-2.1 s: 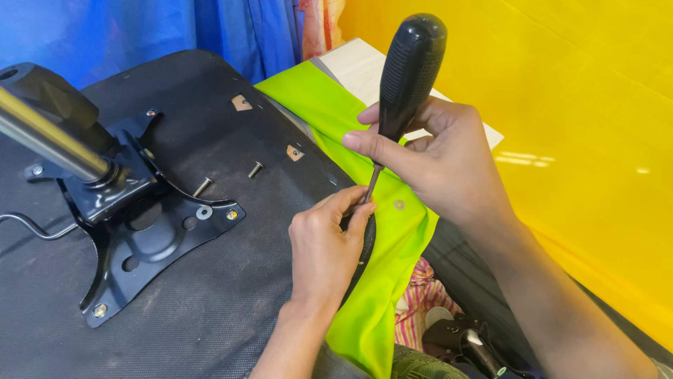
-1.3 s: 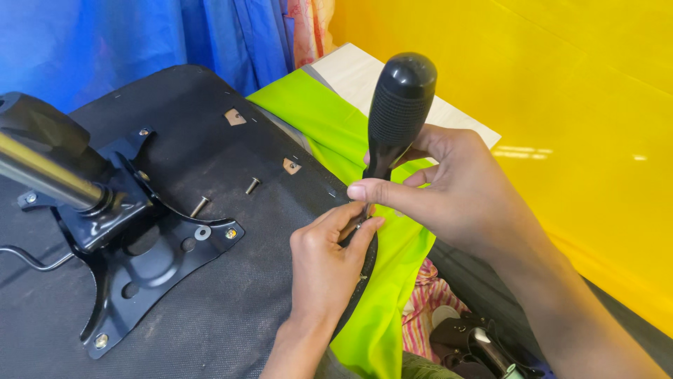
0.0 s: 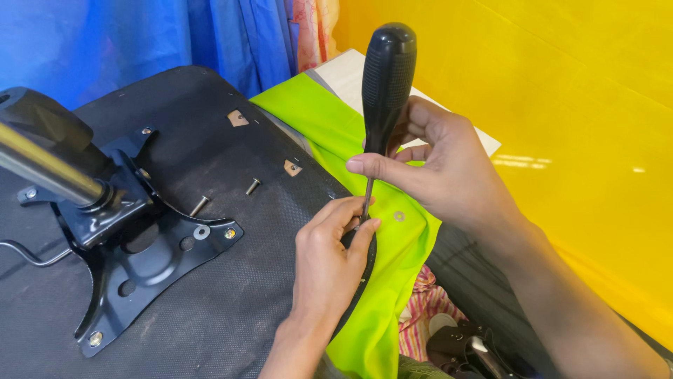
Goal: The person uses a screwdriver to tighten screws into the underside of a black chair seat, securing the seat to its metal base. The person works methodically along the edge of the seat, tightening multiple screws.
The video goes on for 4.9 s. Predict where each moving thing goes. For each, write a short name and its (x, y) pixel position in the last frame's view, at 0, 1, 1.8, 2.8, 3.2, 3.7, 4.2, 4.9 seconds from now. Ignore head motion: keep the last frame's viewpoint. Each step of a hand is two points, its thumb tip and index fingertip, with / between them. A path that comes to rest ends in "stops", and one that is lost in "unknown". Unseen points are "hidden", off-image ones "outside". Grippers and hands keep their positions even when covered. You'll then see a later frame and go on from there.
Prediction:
black-handled screwdriver: (383, 111) (388, 115) (379, 111) (365, 127) (368, 127) (403, 137) (396, 109) (402, 111)
left hand: (371, 222)/(365, 200) (364, 216)/(369, 203) (365, 222)/(370, 204) (362, 214)/(365, 200) (361, 216)/(368, 202) (368, 222)/(378, 206) (369, 216)/(380, 198) (367, 213)/(369, 194)
right hand: (357, 166)/(364, 126) (379, 171)/(362, 124) (378, 160)/(380, 71) (358, 183)/(363, 125) (356, 184)/(379, 143) (418, 183)/(373, 177) (347, 72)/(387, 121) (405, 35)/(382, 47)

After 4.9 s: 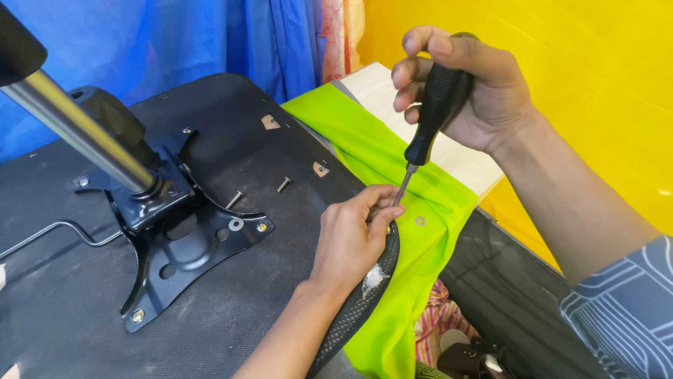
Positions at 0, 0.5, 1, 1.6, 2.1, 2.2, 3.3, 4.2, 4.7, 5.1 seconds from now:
black-handled screwdriver: (434, 111) (444, 110) (423, 100) (419, 109) (414, 118) (413, 123) (399, 118) (409, 115) (425, 117) (409, 108)
right hand: (442, 40)/(418, 52) (511, 123)/(463, 143) (395, 91)/(420, 113) (396, 131)/(422, 127) (384, 165)/(413, 142) (378, 167)/(405, 146) (360, 152)/(391, 144) (386, 144)/(407, 140) (398, 147)/(414, 138) (368, 121)/(392, 130)

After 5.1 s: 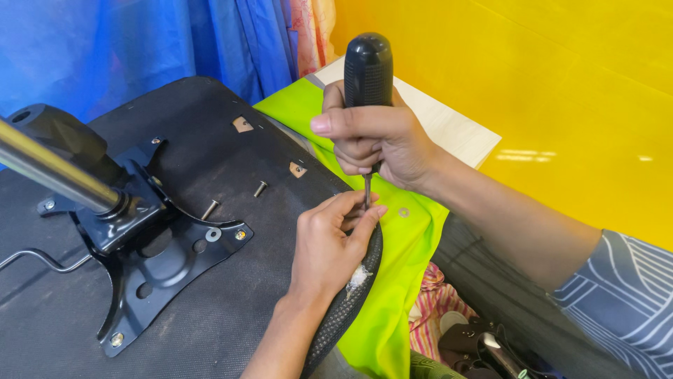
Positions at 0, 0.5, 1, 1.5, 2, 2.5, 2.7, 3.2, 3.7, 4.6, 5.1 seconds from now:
black-handled screwdriver: (368, 105) (364, 129) (387, 115) (362, 137) (359, 133) (366, 134) (378, 133) (372, 126) (360, 125) (366, 119) (370, 121)
left hand: (379, 210)/(371, 199) (336, 181)/(351, 192) (351, 213)/(365, 188) (358, 215)/(373, 197) (369, 208)/(371, 195) (372, 207)/(375, 197) (371, 209)/(374, 199) (372, 212)/(377, 197) (367, 213)/(374, 208) stops
right hand: (327, 123)/(354, 130) (341, 174)/(363, 152) (353, 148)/(376, 139) (369, 195)/(378, 166) (368, 192)/(371, 162) (331, 175)/(355, 158) (341, 170)/(365, 156) (326, 128)/(346, 137) (336, 151)/(296, 110) (320, 113)/(344, 124) (329, 122)/(354, 139)

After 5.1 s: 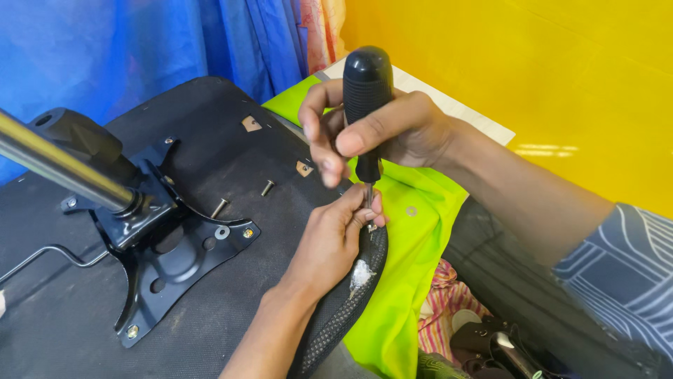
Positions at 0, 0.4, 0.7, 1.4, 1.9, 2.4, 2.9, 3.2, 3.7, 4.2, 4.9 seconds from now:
black-handled screwdriver: (368, 118) (373, 112) (383, 114) (376, 139) (354, 119) (365, 124) (383, 116) (367, 134) (157, 171) (180, 183) (188, 179)
small metal screw: (267, 187) (267, 187) (267, 187) (267, 187) (267, 187) (267, 187) (267, 187) (267, 187) (272, 187) (308, 168) hidden
left hand: (370, 210)/(376, 207) (368, 212)/(375, 205) (367, 214)/(378, 201) (368, 218)/(375, 195) (378, 208)/(377, 201) (374, 209)/(373, 205) (375, 211)/(373, 201) (371, 212)/(371, 197) (256, 218)/(252, 215) (273, 224)/(269, 217) (278, 224)/(274, 217)
right hand: (323, 121)/(350, 137) (363, 69)/(370, 127) (358, 81)/(367, 130) (337, 179)/(340, 159) (317, 139)/(346, 140) (319, 129)/(339, 137) (335, 107)/(352, 115) (352, 134)/(343, 131) (281, 183)/(269, 178) (319, 172)/(308, 171) (312, 175)/(307, 174)

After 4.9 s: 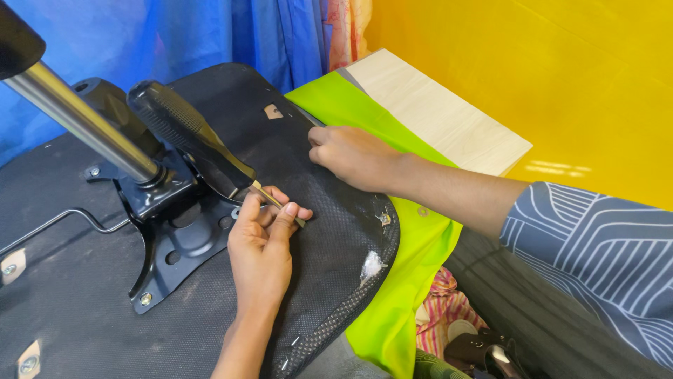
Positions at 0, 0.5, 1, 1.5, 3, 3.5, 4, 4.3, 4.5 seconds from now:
black-handled screwdriver: (210, 153) (207, 150) (212, 149) (340, 55) (330, 57) (339, 53) (339, 51) (324, 54) (312, 62)
left hand: (291, 206)/(287, 198) (291, 205)/(287, 197) (292, 204)/(290, 197) (339, 176)/(304, 125) (327, 153)/(320, 140) (327, 155)/(318, 142) (321, 157)/(318, 143) (332, 159)/(323, 145) (328, 157)/(321, 139)
right hand: (327, 163)/(322, 162) (320, 158)/(316, 151) (318, 161)/(316, 142) (317, 47)/(315, 42) (295, 77)/(318, 54) (301, 62)/(325, 39) (324, 84)/(333, 55) (316, 93)/(319, 55) (308, 94)/(306, 64)

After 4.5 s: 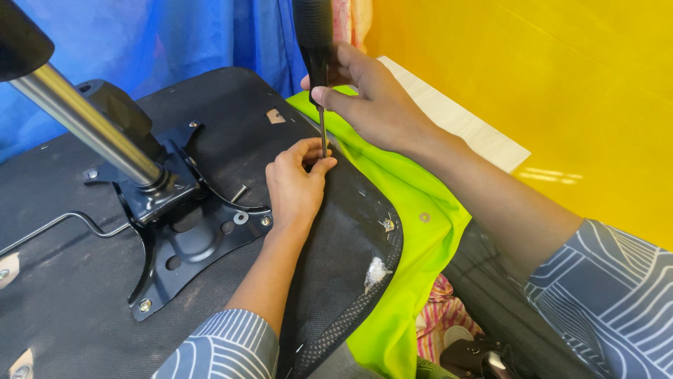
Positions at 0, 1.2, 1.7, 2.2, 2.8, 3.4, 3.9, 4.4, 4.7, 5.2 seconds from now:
black-handled screwdriver: (317, 63) (326, 62) (323, 59) (318, 58) (326, 61) (325, 60) (304, 76) (323, 71) (316, 67) (311, 68)
left hand: (330, 159)/(323, 141) (324, 159)/(317, 139) (321, 158)/(319, 140) (332, 158)/(319, 142) (332, 157)/(321, 142) (332, 150)/(321, 147) (319, 152)/(323, 142) (328, 145)/(325, 138) stops
right hand: (312, 96)/(310, 64) (303, 97)/(322, 64) (314, 93)/(322, 73) (311, 95)/(316, 43) (308, 95)/(325, 69) (317, 95)/(328, 77) (314, 104)/(305, 70) (307, 112)/(318, 75) (309, 99)/(306, 74) (293, 101)/(315, 78)

